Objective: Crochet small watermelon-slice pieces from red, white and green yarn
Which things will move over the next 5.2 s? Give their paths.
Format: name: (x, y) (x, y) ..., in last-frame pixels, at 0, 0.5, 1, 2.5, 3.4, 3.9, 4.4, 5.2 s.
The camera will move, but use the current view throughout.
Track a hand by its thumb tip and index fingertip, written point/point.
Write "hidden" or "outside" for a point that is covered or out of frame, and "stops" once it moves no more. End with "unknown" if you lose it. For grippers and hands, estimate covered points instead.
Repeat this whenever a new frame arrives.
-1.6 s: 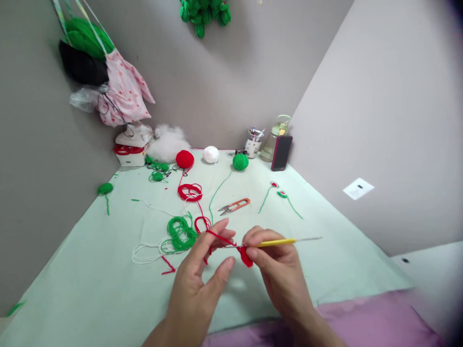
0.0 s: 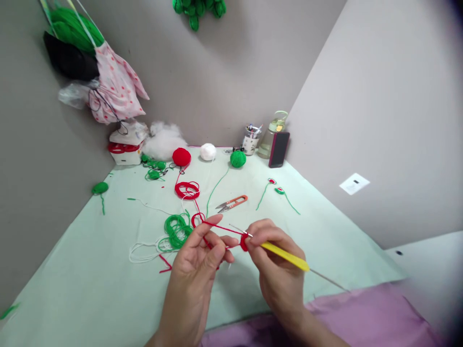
yellow-handled crochet hook: (285, 255) (280, 270) (271, 262) (286, 265) (278, 251) (286, 252) (260, 299) (273, 235)
small red crochet piece with working yarn: (245, 242) (235, 245) (233, 245) (225, 252) (232, 251) (226, 249) (232, 247) (233, 258)
left hand: (222, 235)/(219, 219) (238, 244)/(219, 213) (232, 243)/(216, 215) (221, 239)/(208, 211) (231, 246)/(220, 219) (225, 238)/(220, 221) (233, 244)/(224, 220) (232, 246)/(233, 224)
right hand: (245, 237)/(251, 247) (241, 246)/(239, 255) (238, 242)/(239, 247) (251, 256)/(232, 254) (247, 249)/(236, 248) (259, 245)/(245, 246) (236, 257)/(228, 249) (257, 237)/(245, 244)

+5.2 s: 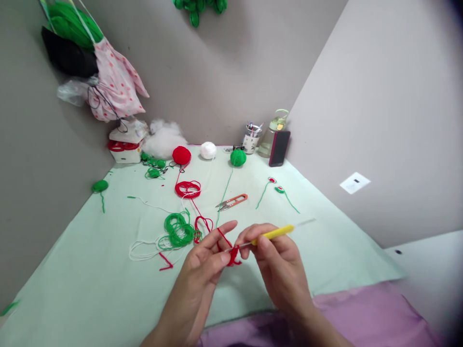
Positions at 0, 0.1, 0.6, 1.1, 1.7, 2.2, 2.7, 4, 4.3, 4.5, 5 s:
yellow-handled crochet hook: (273, 234) (272, 232) (290, 251) (260, 294) (261, 295) (266, 289) (274, 259) (266, 229) (255, 235) (288, 258) (260, 232)
small red crochet piece with working yarn: (234, 256) (231, 257) (228, 250) (228, 244) (234, 243) (237, 242) (238, 255) (216, 240) (208, 245) (236, 254) (222, 256)
left hand: (232, 245)/(234, 223) (228, 243)/(230, 223) (227, 241)/(227, 227) (228, 240)/(223, 222) (234, 243)/(222, 219) (237, 246)/(224, 220) (239, 239)/(221, 214) (218, 233)/(207, 240) (211, 230)/(200, 237) (238, 248)/(229, 253) (223, 255)/(218, 237)
right hand: (257, 236)/(246, 243) (258, 234)/(246, 244) (260, 245)/(245, 243) (240, 258)/(224, 253) (240, 255)/(227, 249) (241, 253)/(226, 244) (242, 248)/(229, 246) unknown

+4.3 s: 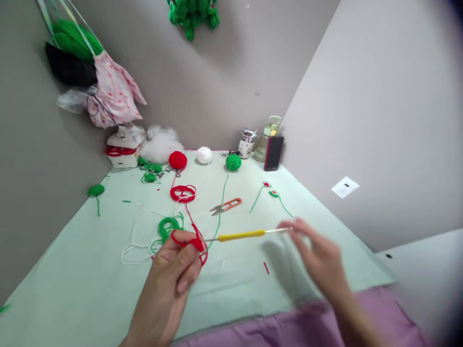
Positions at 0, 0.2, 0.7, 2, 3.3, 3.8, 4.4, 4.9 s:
yellow-handled crochet hook: (242, 235) (271, 258) (245, 232) (254, 254) (259, 251) (261, 258) (258, 256) (259, 247)
small red crochet piece with working yarn: (197, 245) (223, 253) (211, 256) (212, 243) stops
left hand: (199, 230)/(190, 237) (225, 247)/(217, 253) (212, 254)/(208, 237) (218, 239)/(219, 246) (204, 235)/(195, 221) (207, 236)/(198, 222) (207, 238)/(202, 223) (210, 241)/(205, 225)
right hand: (282, 235)/(277, 226) (248, 284)/(244, 235) (232, 238)/(218, 243) (225, 244)/(213, 237) (231, 242)/(217, 244) (230, 245)/(215, 248) stops

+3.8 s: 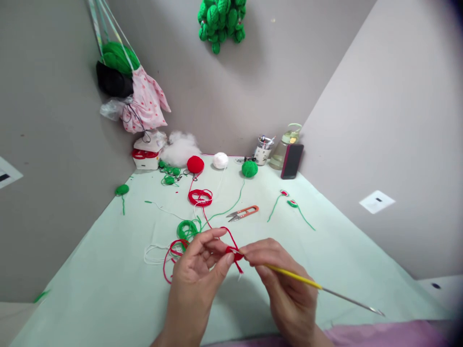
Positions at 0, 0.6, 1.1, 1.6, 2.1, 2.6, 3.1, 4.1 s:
yellow-handled crochet hook: (295, 277) (291, 275) (291, 265) (294, 271) (294, 284) (293, 269) (287, 252) (288, 326)
small red crochet piece with working yarn: (236, 254) (235, 256) (236, 257) (236, 260) (237, 259) (237, 257) (244, 260) (247, 259)
left hand: (232, 248)/(222, 232) (232, 249)/(226, 233) (235, 253)/(228, 235) (236, 254)/(226, 254) (232, 258)/(231, 262) (232, 254)/(223, 243) (217, 238)/(219, 241) (247, 254)/(233, 224)
right hand: (258, 260)/(245, 261) (259, 260)/(244, 263) (257, 258)/(246, 263) (263, 261)/(249, 264) (258, 265)/(243, 267) (262, 261)/(248, 264) (263, 251)/(254, 255) (253, 274)/(242, 267)

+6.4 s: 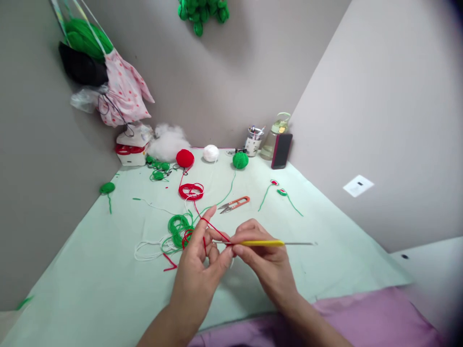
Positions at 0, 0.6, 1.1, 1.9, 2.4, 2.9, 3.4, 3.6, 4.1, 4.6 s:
yellow-handled crochet hook: (263, 243) (259, 210) (256, 218) (247, 222) (245, 222) (248, 223) (266, 228) (258, 224) (248, 210) (218, 234)
small red crochet piece with working yarn: (230, 245) (230, 208) (228, 213) (225, 213) (222, 216) (224, 219) (230, 219) (224, 216) (225, 215) (217, 218)
left hand: (231, 241)/(212, 208) (234, 209)/(222, 186) (218, 211)/(218, 204) (229, 204)/(224, 216) (225, 206)/(222, 220) (228, 216)/(218, 228) (165, 191)/(154, 191) (216, 200)/(214, 204) (226, 207)/(222, 216) (227, 208)/(219, 219)
right hand: (233, 244)/(230, 242) (229, 211)/(232, 211) (229, 218)/(233, 216) (230, 219)/(233, 217) (224, 216)/(229, 217) (225, 225)/(232, 222) (229, 223)/(241, 223) (224, 219)/(234, 220) (226, 210)/(231, 213) (225, 215)/(222, 227)

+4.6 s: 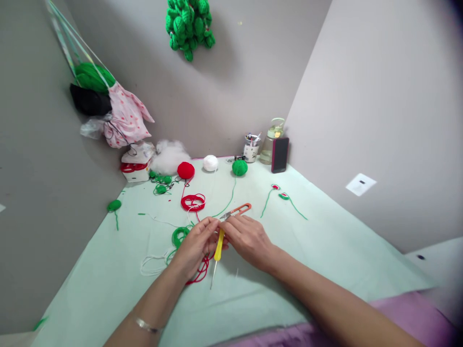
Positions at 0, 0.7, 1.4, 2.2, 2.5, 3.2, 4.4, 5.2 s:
yellow-handled crochet hook: (219, 245) (206, 243) (206, 243) (205, 242) hidden hidden hidden (214, 243)
left hand: (225, 219)/(220, 229) (217, 218)/(219, 214) (219, 221)/(218, 215) (216, 219)/(217, 213) (220, 220)/(219, 214) (220, 222)/(220, 215) (223, 223)/(223, 223) (221, 222)/(223, 217)
right hand: (225, 225)/(224, 238) (223, 229)/(223, 232) (222, 234)/(226, 239) (232, 216)/(231, 220) (225, 224)/(226, 232) (224, 227)/(221, 232) (223, 222)/(226, 225) (223, 226)/(224, 228)

